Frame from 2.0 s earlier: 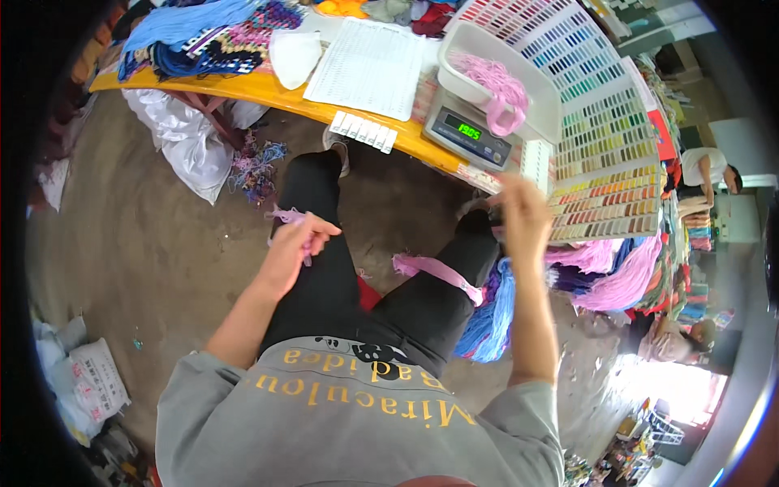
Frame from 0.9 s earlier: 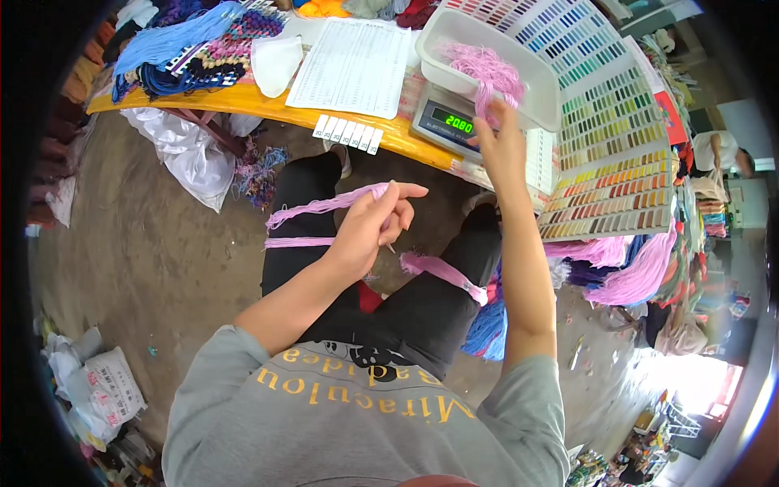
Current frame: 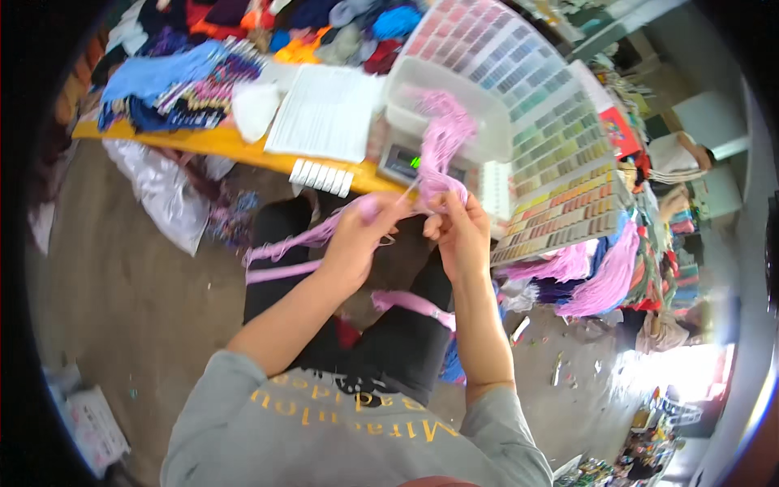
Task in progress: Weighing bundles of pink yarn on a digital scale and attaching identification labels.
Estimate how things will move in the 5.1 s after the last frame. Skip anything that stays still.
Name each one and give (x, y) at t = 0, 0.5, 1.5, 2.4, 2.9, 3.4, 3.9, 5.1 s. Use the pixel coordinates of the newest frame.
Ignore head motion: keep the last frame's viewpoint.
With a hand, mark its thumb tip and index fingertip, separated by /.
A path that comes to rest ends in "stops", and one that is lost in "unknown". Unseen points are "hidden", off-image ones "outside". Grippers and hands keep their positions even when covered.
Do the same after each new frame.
pink yarn bundle: (443, 140) (479, 113) (448, 125) (448, 125) (442, 169) (411, 308) (393, 309) (408, 300)
thin pink yarn bundle: (319, 231) (182, 260) (265, 262) (266, 249) (287, 271) (313, 284) (319, 288) (300, 296)
labelled pink yarn bundle: (414, 306) (414, 306) (414, 306) (414, 306) (414, 306) (414, 306) (414, 306) (414, 327)
small white label: (346, 184) (346, 184) (350, 184) (314, 237) (355, 301) (389, 323) (399, 328) (467, 324)
left hand: (396, 206)/(402, 207) (81, 271)/(81, 263) (281, 237)/(319, 254) (300, 231)/(307, 240) (354, 300)/(353, 294) (387, 316)/(389, 310) (384, 326)/(387, 322) (315, 258)/(328, 255)
right hand: (457, 187)/(447, 193) (546, 58)/(538, 56) (354, 185)/(355, 192) (403, 213)/(420, 186) (395, 251)/(397, 243) (387, 332)/(384, 342) (399, 329)/(407, 329) (520, 343)/(511, 344)

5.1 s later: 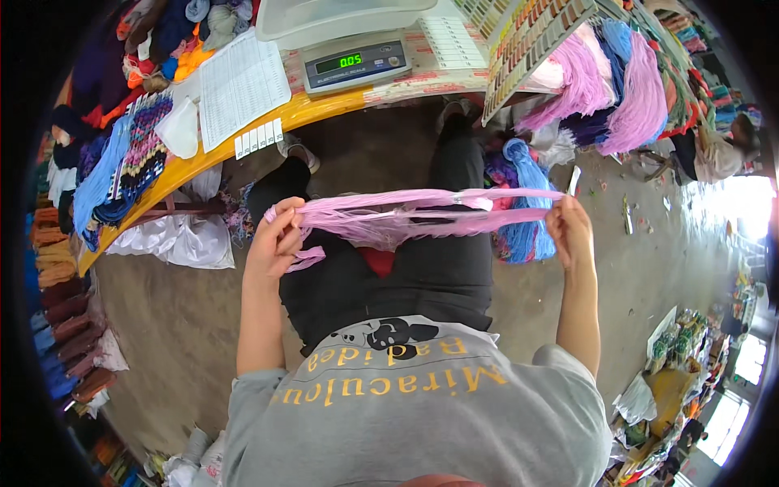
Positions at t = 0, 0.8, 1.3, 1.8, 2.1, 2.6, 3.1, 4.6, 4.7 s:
pink yarn bundle: (420, 198) (453, 201) stops
thin pink yarn bundle: (304, 253) (306, 242) hidden outside (337, 1) (351, 9) stops
labelled pink yarn bundle: (438, 224) (453, 205) stops
large pink yarn skein: hidden hidden hidden hidden hidden (567, 27) (547, 21) (429, 262) (355, 250)
left hand: (289, 212)/(299, 202) (365, 231)/(366, 189) (270, 226)/(284, 207) (287, 214)/(302, 200) (287, 217)/(300, 204) (289, 214)/(303, 204) (301, 209)/(316, 202) (386, 218)/(386, 167) (342, 216)/(348, 179)
right hand: (561, 199)/(552, 205) (359, 275)/(363, 281) unknown

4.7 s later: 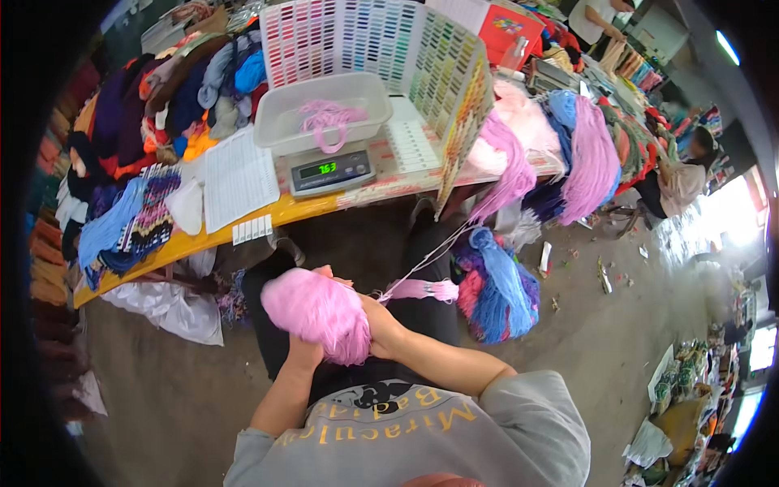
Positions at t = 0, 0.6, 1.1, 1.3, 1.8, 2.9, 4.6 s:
large pink yarn skein: (319, 313) (222, 343) (241, 304) (261, 297) (375, 324) (359, 335) (138, 337)
left hand: (316, 296)/(322, 268) (156, 330)/(172, 303) (233, 307)/(236, 285) (281, 298)/(275, 277) (324, 301)/(317, 262) (299, 303)/(295, 262) unknown
right hand: (344, 288)/(326, 288) (403, 275)/(400, 270) (349, 307)/(346, 296) (332, 312)/(323, 279) (352, 309)/(342, 280) (319, 288)/(315, 274) (349, 306)/(350, 321)

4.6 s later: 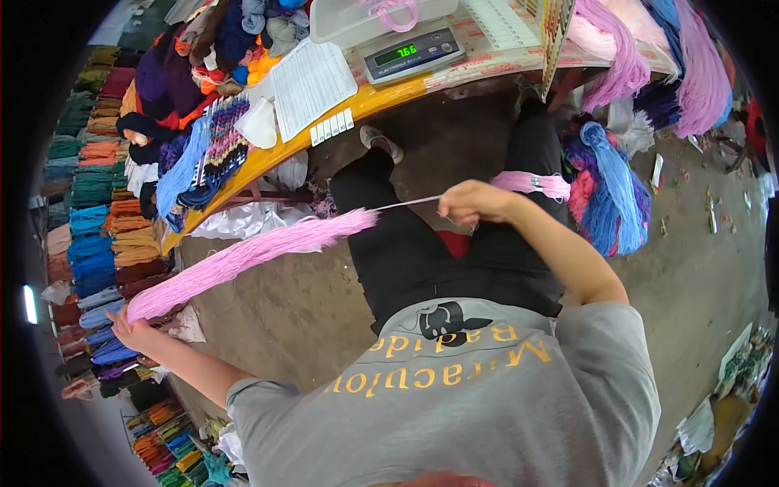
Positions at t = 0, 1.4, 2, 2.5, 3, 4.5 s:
large pink yarn skein: (243, 258) (304, 249) (318, 264) (306, 276) (262, 271) (269, 263)
left hand: (118, 312)/(118, 301) (342, 228)/(375, 201) (348, 275)/(386, 305) (159, 233)/(158, 246) (149, 318)/(150, 315) (226, 272)/(234, 275)
right hand: (446, 200)/(448, 217) (375, 197)/(372, 206) (372, 181)/(354, 170) (425, 316)/(415, 319) (492, 191)/(494, 209) (428, 127)/(426, 139)

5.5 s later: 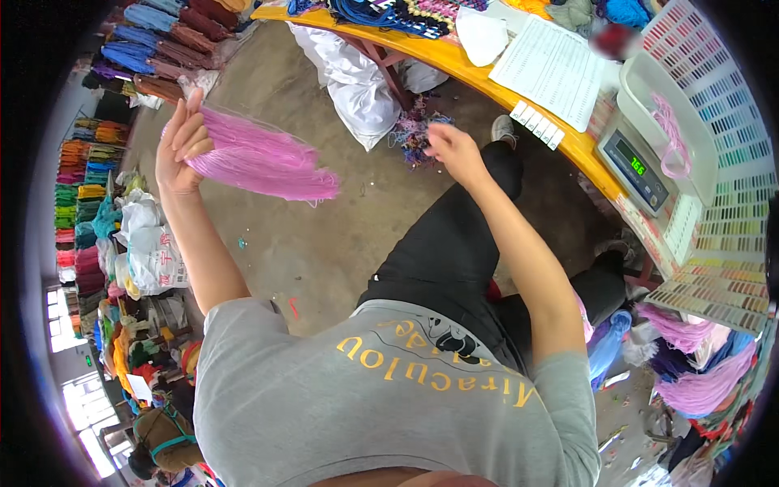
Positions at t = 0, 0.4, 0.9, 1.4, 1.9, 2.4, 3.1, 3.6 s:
large pink yarn skein: (258, 158) (353, 178) (396, 185) (329, 153) (439, 199) (464, 212) (467, 208) (471, 218)
left hand: (180, 106)/(199, 91) (318, 119)/(352, 123) (388, 142)/(417, 172) (276, 92)/(311, 118) (466, 199)/(486, 203) (498, 207)/(519, 218) (502, 207)/(521, 209) (506, 252)/(512, 245)
right hand: (431, 136)/(429, 128) (467, 182)/(461, 177) (448, 172)/(445, 169) (462, 161)/(458, 160) (462, 225)/(462, 212) (500, 233)/(496, 232) (518, 246)/(501, 249) (512, 273)/(492, 279)

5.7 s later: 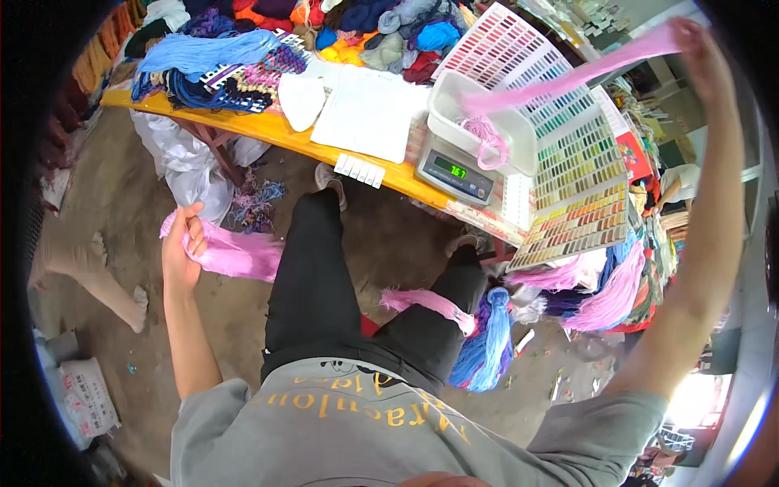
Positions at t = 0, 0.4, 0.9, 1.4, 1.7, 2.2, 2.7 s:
thin pink yarn bundle: (488, 142) (488, 142) (488, 142) (488, 142) (488, 142) (479, 140) (477, 156)
large pink yarn skein: (229, 251) (204, 259) (312, 259) (323, 265) (326, 261) (336, 237) (350, 233)
left hand: (177, 212)/(197, 207) (192, 229)/(217, 219) (358, 239)/(380, 236) (353, 236)/(382, 236) (366, 235)/(390, 240) (420, 199)/(438, 202) (446, 198)/(451, 207)

